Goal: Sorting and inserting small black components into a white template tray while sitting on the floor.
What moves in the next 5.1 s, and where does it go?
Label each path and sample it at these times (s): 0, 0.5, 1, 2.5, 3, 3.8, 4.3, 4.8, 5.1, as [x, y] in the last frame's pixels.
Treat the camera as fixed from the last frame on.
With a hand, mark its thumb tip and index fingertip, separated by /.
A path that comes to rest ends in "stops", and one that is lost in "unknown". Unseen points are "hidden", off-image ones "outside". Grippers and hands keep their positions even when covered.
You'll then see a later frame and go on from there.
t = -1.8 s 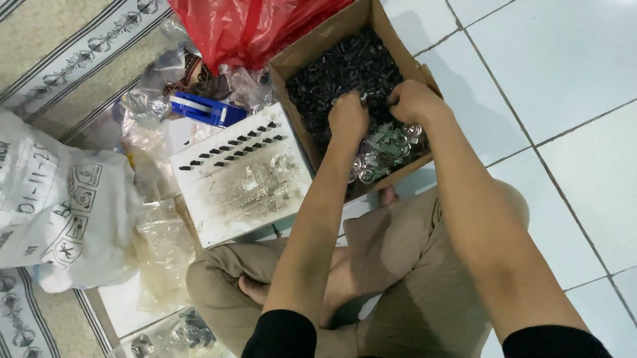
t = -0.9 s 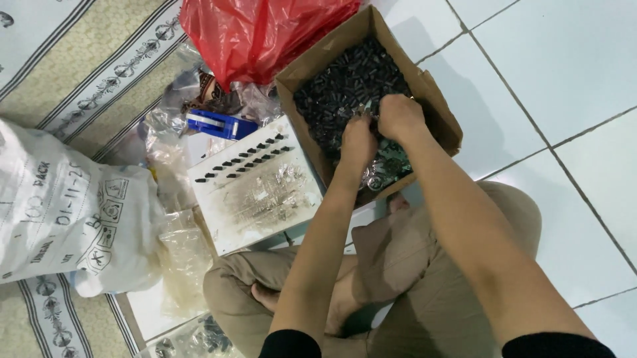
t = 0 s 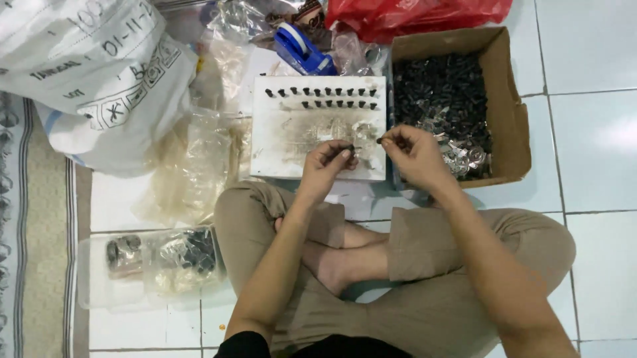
small black plastic component: [380, 140] [359, 148] [361, 148] [352, 132] [299, 111] [302, 111] [296, 114] stops
left hand: [347, 152]/[350, 146] [350, 152]/[352, 144] [353, 150]/[354, 144] [338, 138]/[341, 129] [295, 137]/[282, 117] [301, 138]/[290, 116] [344, 138]/[344, 134] [422, 142]/[425, 140] [425, 139]/[426, 139]
right hand: [388, 147]/[384, 144] [361, 150]/[359, 148] [362, 147]/[358, 147] [350, 139]/[350, 134] [292, 112]/[290, 109] [295, 115]/[292, 106] [431, 113]/[436, 99] [447, 144]/[448, 138] [443, 143]/[436, 135]

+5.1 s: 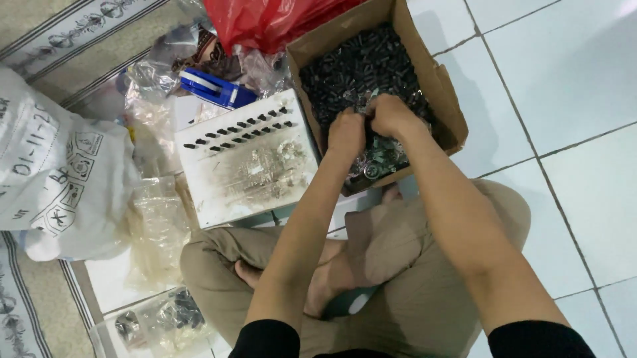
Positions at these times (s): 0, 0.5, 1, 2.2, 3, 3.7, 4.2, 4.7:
small black plastic component: hidden hidden hidden [220, 169] [219, 174] [179, 169] [187, 164] [195, 168]
left hand: [353, 125]/[355, 124] [360, 121]/[361, 114] [356, 121]/[357, 120] [214, 176]/[214, 167] [207, 186]/[204, 177] [188, 199]/[175, 179] [187, 198]/[180, 178] [185, 197]/[172, 179]
right hand: [373, 122]/[368, 114] [371, 116]/[372, 114] [377, 105]/[380, 115] [218, 172]/[217, 173] [227, 172]/[227, 172] [181, 169]/[178, 168] [191, 166]/[184, 164] [186, 168]/[183, 159]

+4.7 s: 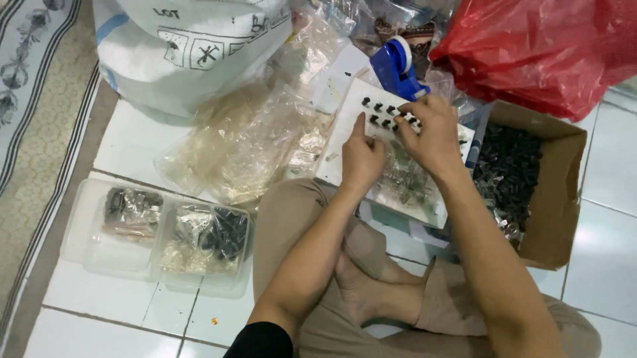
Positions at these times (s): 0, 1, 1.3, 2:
left hand: [374, 142]/[360, 117] [472, 190]/[472, 190] [455, 184]/[455, 184] [475, 185]/[472, 179]
right hand: [394, 121]/[400, 113] [494, 205]/[488, 197] [484, 191]/[480, 188] [474, 191]/[471, 187]

